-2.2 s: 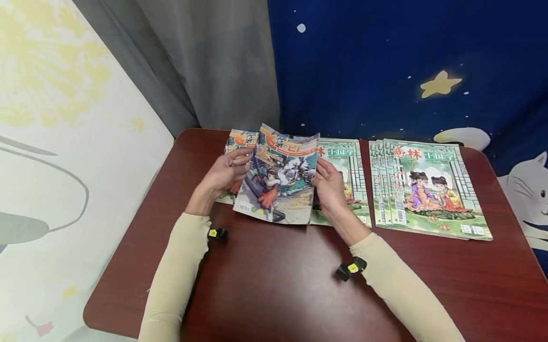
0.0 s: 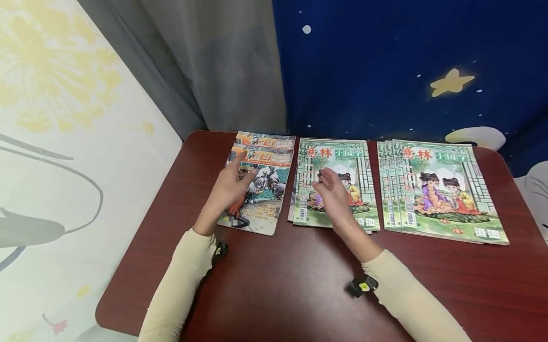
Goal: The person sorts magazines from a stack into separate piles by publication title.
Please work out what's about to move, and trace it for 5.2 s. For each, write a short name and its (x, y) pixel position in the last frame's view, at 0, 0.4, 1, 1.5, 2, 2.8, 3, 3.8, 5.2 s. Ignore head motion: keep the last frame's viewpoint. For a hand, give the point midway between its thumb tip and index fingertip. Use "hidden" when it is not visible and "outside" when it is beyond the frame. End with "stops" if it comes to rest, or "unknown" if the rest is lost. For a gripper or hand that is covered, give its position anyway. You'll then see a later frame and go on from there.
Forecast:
green magazine with two girls: (336, 183) (336, 183) (336, 183) (336, 183) (337, 183) (341, 186) (342, 186) (393, 181) (455, 194)
left hand: (245, 160) (272, 161) (298, 174) (301, 176) (297, 170) (300, 170) (302, 172) (348, 169) (403, 180)
right hand: (314, 174) (352, 174) (374, 176) unknown

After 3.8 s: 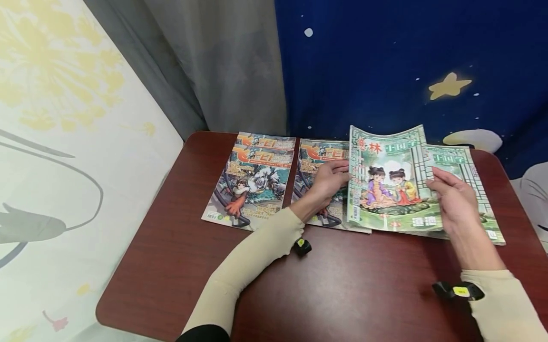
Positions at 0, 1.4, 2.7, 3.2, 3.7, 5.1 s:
green magazine with two girls: (392, 181) (452, 194) (448, 194) (453, 195) stops
left hand: (348, 169) (402, 181) (405, 181) (359, 164) (324, 167) (300, 167)

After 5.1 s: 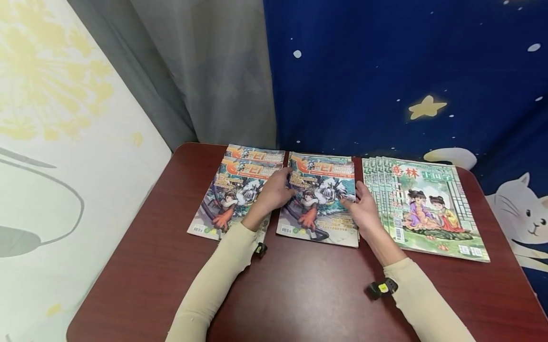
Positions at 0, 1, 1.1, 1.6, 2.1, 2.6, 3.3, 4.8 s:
orange-titled FEI magazine: (319, 198) (324, 193) (323, 194) (308, 198) (268, 206) (242, 213) (235, 216) (234, 215)
left hand: (289, 178) (287, 175) (286, 176) (267, 178) (235, 184) (214, 194) (200, 199) (201, 186)
right hand: (347, 189) (351, 189) (351, 188) (340, 190) (301, 199) (275, 207) (265, 211) (281, 204)

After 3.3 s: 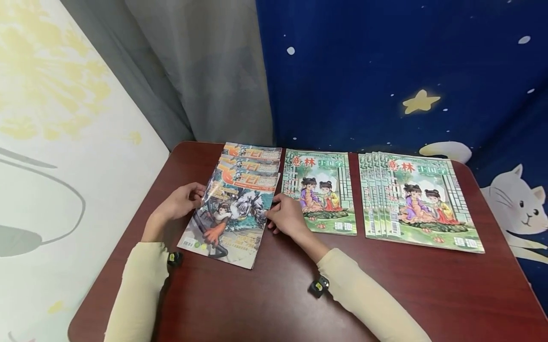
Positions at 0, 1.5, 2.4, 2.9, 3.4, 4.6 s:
left hand: (198, 197) (198, 184) (269, 178) (284, 188) (285, 188) (285, 176)
right hand: (262, 208) (278, 200) (341, 183) (345, 187) (339, 192) (346, 185)

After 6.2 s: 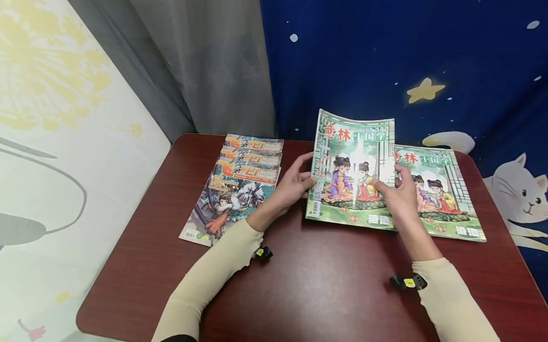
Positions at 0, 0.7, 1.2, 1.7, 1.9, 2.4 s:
green magazine with two girls: (354, 172) (416, 180) (446, 183) (450, 191) (447, 192) hidden
left hand: (311, 165) (369, 176) (395, 175) (401, 180) (399, 181) unknown
right hand: (377, 170) (441, 177) (477, 177) (481, 180) (481, 184) unknown

